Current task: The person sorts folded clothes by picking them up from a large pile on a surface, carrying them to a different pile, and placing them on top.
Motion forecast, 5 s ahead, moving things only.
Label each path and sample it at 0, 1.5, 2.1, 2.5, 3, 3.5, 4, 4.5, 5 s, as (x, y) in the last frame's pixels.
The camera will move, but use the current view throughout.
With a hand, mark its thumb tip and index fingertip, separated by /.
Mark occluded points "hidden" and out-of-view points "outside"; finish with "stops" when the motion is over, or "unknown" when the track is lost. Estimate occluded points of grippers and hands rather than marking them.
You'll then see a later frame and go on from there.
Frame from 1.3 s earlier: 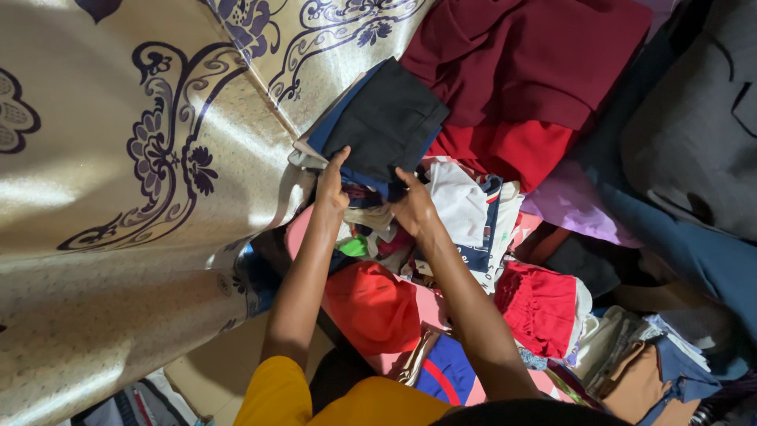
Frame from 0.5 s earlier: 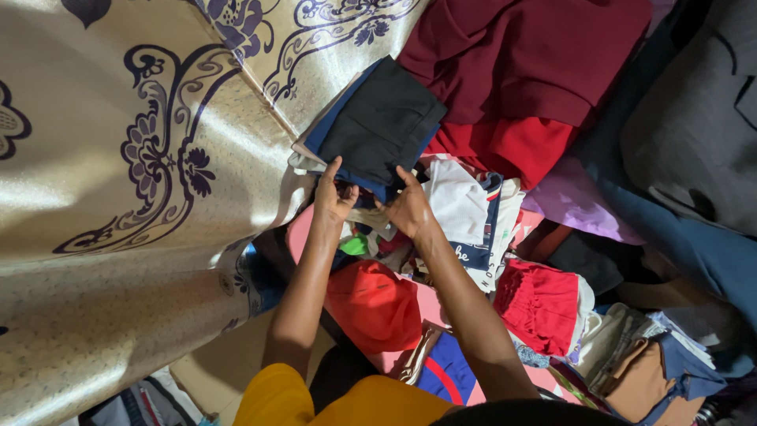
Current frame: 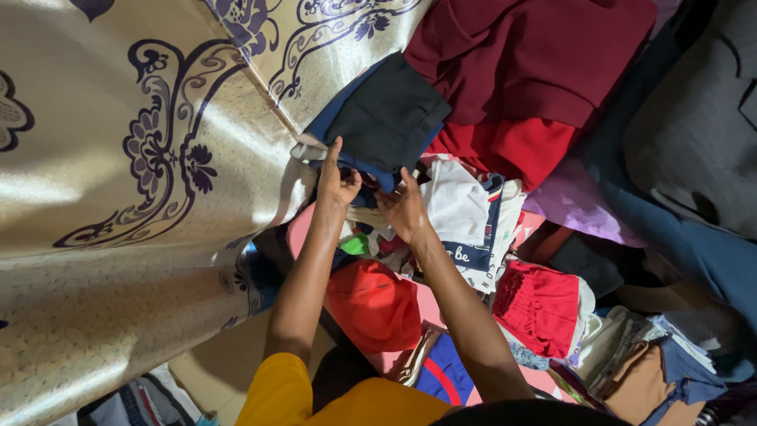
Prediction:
folded black shorts: (388, 116) (377, 114) (383, 130) (388, 164) (435, 265) (578, 410) outside outside outside
folded navy blue shorts: (330, 120) (320, 114) (339, 111) (338, 130) (398, 224) (569, 363) outside outside outside
folded pale pink shorts: hidden hidden hidden (312, 125) (363, 199) (527, 313) (581, 411) outside outside
left hand: (338, 139)/(342, 148) (325, 146)/(342, 150) (334, 149)/(332, 153) (326, 192)/(339, 184) (355, 265)/(374, 258) (482, 355)/(506, 360) outside outside outside
right hand: (405, 169)/(384, 176) (401, 120)/(382, 120) (385, 153)/(382, 148) (390, 197)/(396, 175) (439, 306)/(444, 278) outside/(555, 413) outside outside outside

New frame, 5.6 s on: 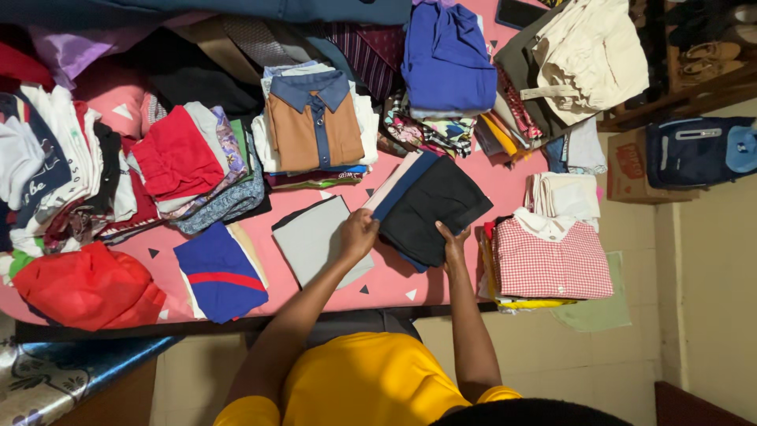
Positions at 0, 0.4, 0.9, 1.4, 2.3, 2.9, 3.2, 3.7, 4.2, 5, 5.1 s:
folded black shorts: (434, 209) (435, 206) (420, 194) (423, 198) (453, 230) (377, 252) (354, 261) (308, 255) (297, 249) stops
folded navy blue shorts: (402, 188) (409, 174) (392, 167) (394, 214) stops
folded pale pink shorts: (390, 182) (388, 180) (381, 169) (365, 187) stops
stack of folded grey and patterned clothes: (416, 263) (408, 256) (398, 248) (401, 251) hidden hidden hidden hidden hidden hidden hidden
left hand: (376, 222)/(370, 215) (408, 214)/(394, 201) (387, 201)/(372, 193) (393, 206)/(377, 195) (410, 232)/(412, 219) (352, 247)/(358, 241) (341, 272)/(332, 260) (300, 270)/(290, 260) (271, 249)/(280, 247) (293, 254)/(294, 248) (296, 258)/(291, 246)
right hand: (437, 225)/(466, 216) (435, 221)/(463, 214) (428, 204)/(463, 200) (434, 223)/(453, 213) (465, 243)/(469, 221) (398, 258)/(396, 236) (377, 269)/(371, 243) (342, 262)/(334, 229) (282, 287)/(288, 250) (297, 282)/(298, 256) (314, 267)/(319, 247)

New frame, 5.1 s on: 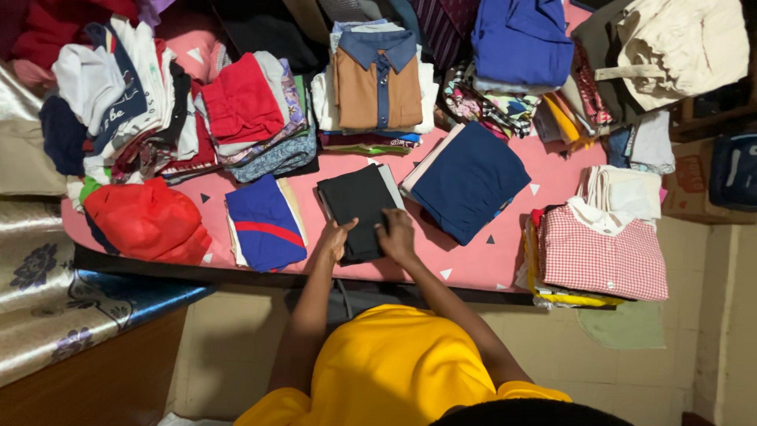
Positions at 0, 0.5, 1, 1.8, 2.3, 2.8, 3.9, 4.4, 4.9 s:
folded navy blue shorts: (470, 181) (470, 181) (470, 181) (470, 181) (470, 181) (470, 181) (472, 184) (472, 182) (488, 192)
left hand: (358, 218)/(350, 208) (362, 220)/(353, 205) (360, 219)/(347, 214) (379, 244)/(357, 193) (372, 251)/(359, 194) stops
right hand: (376, 229)/(382, 210) (397, 222)/(400, 213) (404, 226)/(409, 216) (377, 235)/(386, 205) (377, 235)/(387, 205) (379, 242)/(386, 206) (435, 162)/(440, 158) (438, 164)/(451, 163) (480, 177)/(500, 165)

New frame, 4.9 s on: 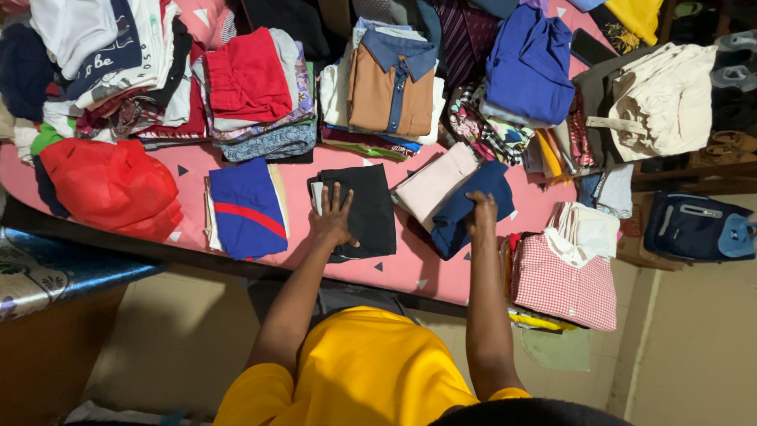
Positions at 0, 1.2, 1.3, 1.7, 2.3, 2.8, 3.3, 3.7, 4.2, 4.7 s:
folded navy blue shorts: (473, 208) (429, 208) (427, 208) (407, 208) (390, 203) (405, 202) (409, 211) (406, 209) (373, 215) (390, 218)
left hand: (356, 248)/(350, 190) (370, 189)/(407, 199) (369, 190)/(404, 198) (380, 212)/(381, 197) (392, 221)/(389, 195) (409, 242)/(411, 210) (371, 215)/(365, 202) (381, 222)/(365, 194) (390, 233)/(401, 192) (385, 215)/(386, 190)
right hand: (468, 192)/(487, 185) (457, 214)/(446, 192) (453, 212)/(443, 191) (446, 214)/(439, 193) (397, 213)/(401, 206) (415, 219)/(415, 204) (425, 223)/(421, 202) (422, 222)/(418, 199) (405, 231)/(396, 214) (423, 206)/(436, 189)

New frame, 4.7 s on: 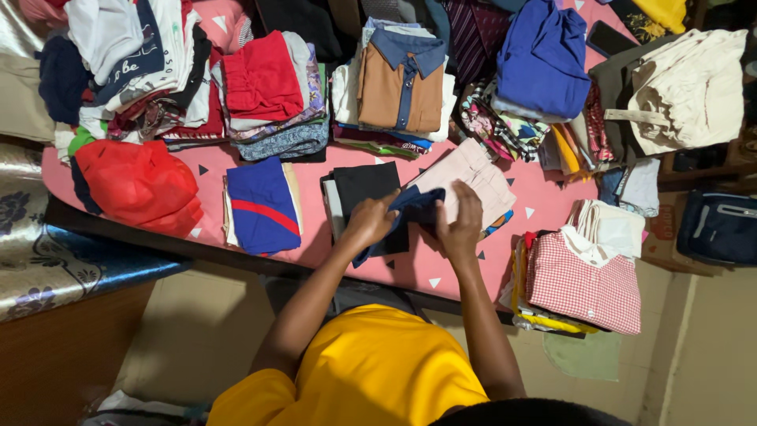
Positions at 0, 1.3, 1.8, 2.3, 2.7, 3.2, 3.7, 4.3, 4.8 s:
folded navy blue shorts: (402, 215) (370, 210) (359, 212) stops
folded pale pink shorts: (466, 186) (466, 186) (466, 186) (466, 186) (466, 186) (466, 186) (466, 186) (466, 186) (480, 177)
left hand: (397, 213)/(398, 188) (346, 206)/(340, 192) (341, 212)/(336, 206) (351, 203)/(341, 202) (347, 203)/(337, 205) (340, 202)/(332, 207) (343, 202)/(331, 202) (348, 208)/(321, 190) (347, 207)/(320, 191)
right hand: (434, 204)/(447, 186) (400, 217)/(403, 205) (399, 220)/(403, 212) (383, 216)/(407, 201) (385, 214)/(406, 205) (398, 206)/(403, 204) (408, 213)/(415, 202) (429, 216)/(437, 190) (430, 215)/(439, 188)

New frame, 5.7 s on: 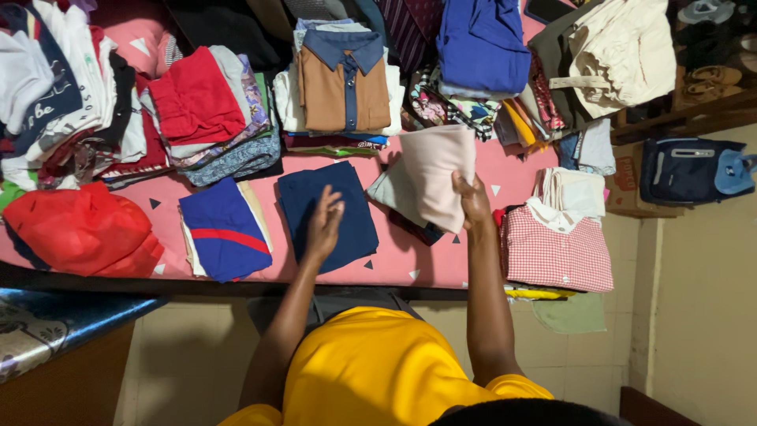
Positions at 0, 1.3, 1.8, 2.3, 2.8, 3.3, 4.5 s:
folded pale pink shorts: (440, 174) (331, 214) (329, 192) (340, 182) (357, 226) (319, 215) (312, 216)
left hand: (339, 205)/(325, 185) (274, 204)/(320, 184) (262, 191)/(315, 166) (233, 186)/(288, 160) (325, 242)/(331, 227) (300, 237)/(297, 223) (303, 238)/(262, 216)
right hand: (455, 172)/(449, 163) (370, 210)/(390, 185) (347, 252)/(341, 235) (376, 200)/(369, 185) (379, 215)/(377, 211) (343, 212)/(345, 202) (345, 223)/(355, 195)

